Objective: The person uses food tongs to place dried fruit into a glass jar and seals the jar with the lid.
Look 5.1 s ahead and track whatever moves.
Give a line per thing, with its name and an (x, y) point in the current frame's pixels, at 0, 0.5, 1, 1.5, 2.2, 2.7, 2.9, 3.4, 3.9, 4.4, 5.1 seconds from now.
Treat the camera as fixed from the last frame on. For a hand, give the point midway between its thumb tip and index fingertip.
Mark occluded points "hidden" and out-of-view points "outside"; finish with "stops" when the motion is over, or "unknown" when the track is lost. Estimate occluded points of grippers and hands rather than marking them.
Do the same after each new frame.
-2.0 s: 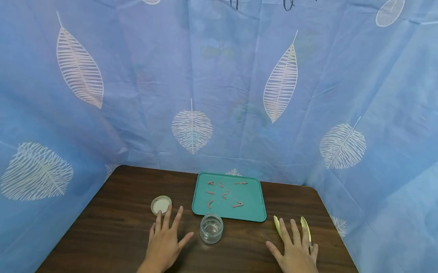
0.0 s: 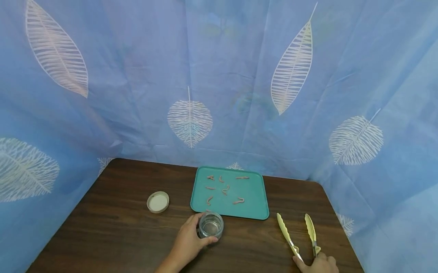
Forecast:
yellow-tipped metal food tongs: hidden (300, 232) (275, 219) (259, 215) (260, 218) (261, 217) (260, 217) (247, 233) (241, 240) (240, 239) (243, 230)
dried fruit strip: (240, 202) (240, 202) (240, 202) (240, 202) (241, 202) (240, 198) (239, 197) (223, 210) (214, 220) (213, 229) (213, 229)

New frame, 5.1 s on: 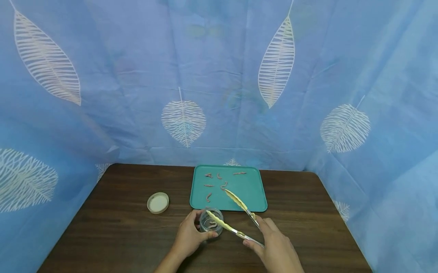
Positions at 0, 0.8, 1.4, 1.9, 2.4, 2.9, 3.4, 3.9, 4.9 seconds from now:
yellow-tipped metal food tongs: (241, 222) (246, 210) (244, 198) (243, 200) (239, 199) (238, 198) (238, 197) (240, 199) (237, 218)
dried fruit strip: (224, 187) (224, 187) (224, 187) (224, 187) (224, 187) (224, 187) (223, 184) (224, 183) (214, 197)
right hand: (254, 230) (257, 220) (256, 207) (255, 208) (249, 207) (249, 206) (250, 206) (252, 208) (250, 229)

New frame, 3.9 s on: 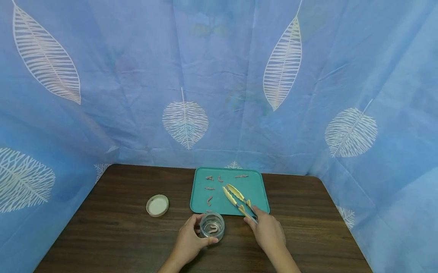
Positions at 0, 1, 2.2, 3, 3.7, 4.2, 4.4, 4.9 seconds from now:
yellow-tipped metal food tongs: (242, 202) (238, 223) (238, 236) (240, 226) (237, 213) (233, 208) (230, 209) (229, 211)
dried fruit strip: (225, 187) (215, 201) hidden hidden hidden hidden hidden hidden
right hand: (254, 212) (252, 234) (250, 246) (253, 235) (249, 222) (246, 217) (244, 217) (241, 219)

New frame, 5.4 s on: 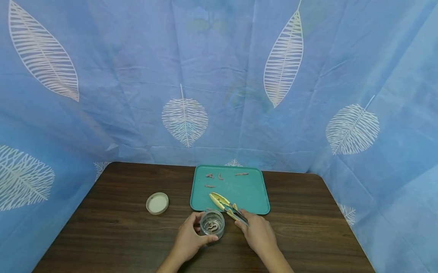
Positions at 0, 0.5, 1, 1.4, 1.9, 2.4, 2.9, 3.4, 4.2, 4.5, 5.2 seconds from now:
yellow-tipped metal food tongs: (229, 208) (231, 208) (235, 211) (236, 218) (236, 231) (236, 233) (241, 223) (243, 213) (235, 200) (232, 199) (225, 195)
dried fruit strip: (211, 196) (213, 194) (214, 195) (213, 199) (209, 210) hidden hidden hidden hidden hidden hidden
right hand: (242, 217) (245, 217) (248, 221) (250, 228) (250, 241) (250, 242) (254, 233) (256, 224) (249, 210) (246, 209) (238, 204)

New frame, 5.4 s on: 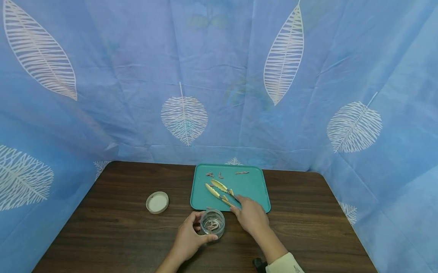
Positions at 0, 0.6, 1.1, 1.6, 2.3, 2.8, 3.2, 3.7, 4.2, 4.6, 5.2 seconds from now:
yellow-tipped metal food tongs: (225, 194) (225, 197) (227, 199) (232, 210) (239, 229) (239, 236) (240, 235) (244, 228) (246, 212) (244, 198) (236, 190)
dried fruit strip: (211, 185) (209, 185) (209, 186) (210, 192) (212, 206) (210, 212) hidden hidden hidden hidden hidden
right hand: (238, 202) (239, 205) (240, 209) (246, 220) (254, 240) (255, 247) (256, 245) (258, 239) (260, 224) (257, 208) (250, 199)

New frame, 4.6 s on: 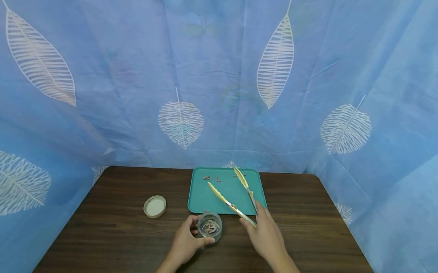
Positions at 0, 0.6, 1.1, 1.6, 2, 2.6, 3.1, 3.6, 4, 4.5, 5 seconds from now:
yellow-tipped metal food tongs: (240, 199) (233, 192) (229, 191) (230, 191) (231, 192) (233, 200) (236, 210) (235, 222) (235, 235) (238, 245) (240, 248)
dried fruit strip: (218, 180) (218, 180) (218, 180) (217, 179) (218, 178) (215, 182) (217, 189) (211, 198) (209, 208) (210, 218) hidden
right hand: (254, 209) (247, 201) (243, 200) (244, 200) (245, 201) (247, 209) (250, 222) (248, 234) (250, 246) (251, 256) (255, 258)

